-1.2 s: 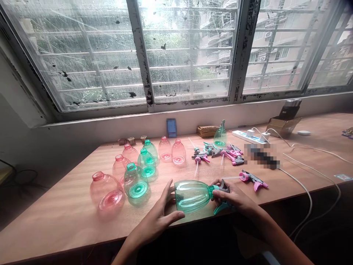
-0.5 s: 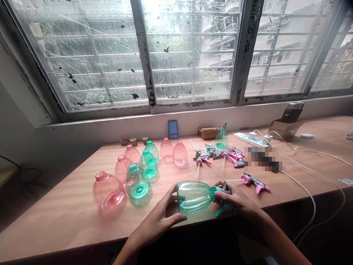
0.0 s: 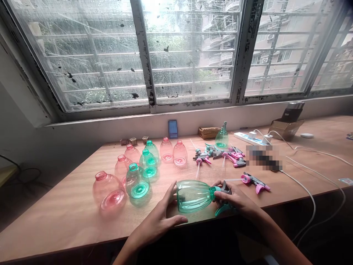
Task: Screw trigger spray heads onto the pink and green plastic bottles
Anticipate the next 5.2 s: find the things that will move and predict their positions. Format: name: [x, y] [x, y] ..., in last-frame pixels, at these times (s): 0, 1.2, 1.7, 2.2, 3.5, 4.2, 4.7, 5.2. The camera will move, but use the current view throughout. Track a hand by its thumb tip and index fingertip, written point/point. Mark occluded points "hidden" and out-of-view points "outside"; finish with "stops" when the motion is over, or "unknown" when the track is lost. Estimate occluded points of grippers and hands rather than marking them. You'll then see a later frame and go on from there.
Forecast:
left hand: [185, 219]/[177, 181] [182, 207]/[174, 179] [185, 214]/[177, 179] stops

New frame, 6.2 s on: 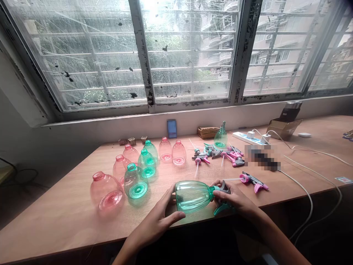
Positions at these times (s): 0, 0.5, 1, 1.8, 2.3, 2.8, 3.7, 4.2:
left hand: [182, 213]/[176, 182] [183, 216]/[175, 182] [183, 216]/[176, 182] [182, 216]/[174, 180] [182, 217]/[175, 180] [184, 218]/[176, 182] [183, 217]/[175, 181] [183, 221]/[176, 181]

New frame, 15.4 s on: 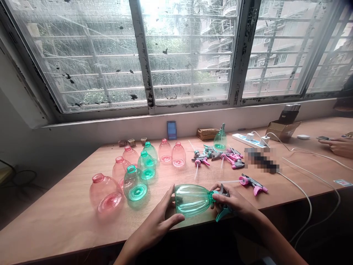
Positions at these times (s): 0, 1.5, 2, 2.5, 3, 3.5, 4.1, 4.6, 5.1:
left hand: [182, 215]/[176, 183] [183, 222]/[175, 182] [182, 221]/[176, 182] [182, 219]/[177, 184] [181, 211]/[177, 182] [182, 217]/[176, 182] [184, 219]/[178, 182] [182, 215]/[175, 181] [182, 218]/[176, 182]

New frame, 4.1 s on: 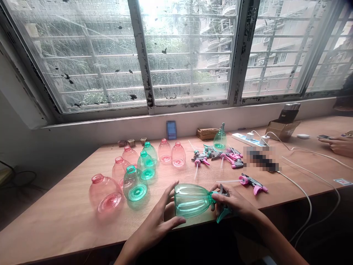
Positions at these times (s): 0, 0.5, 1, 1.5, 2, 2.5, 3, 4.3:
left hand: [184, 219]/[178, 182] [182, 215]/[175, 181] [182, 218]/[175, 182] [182, 217]/[176, 183] [181, 212]/[177, 183] stops

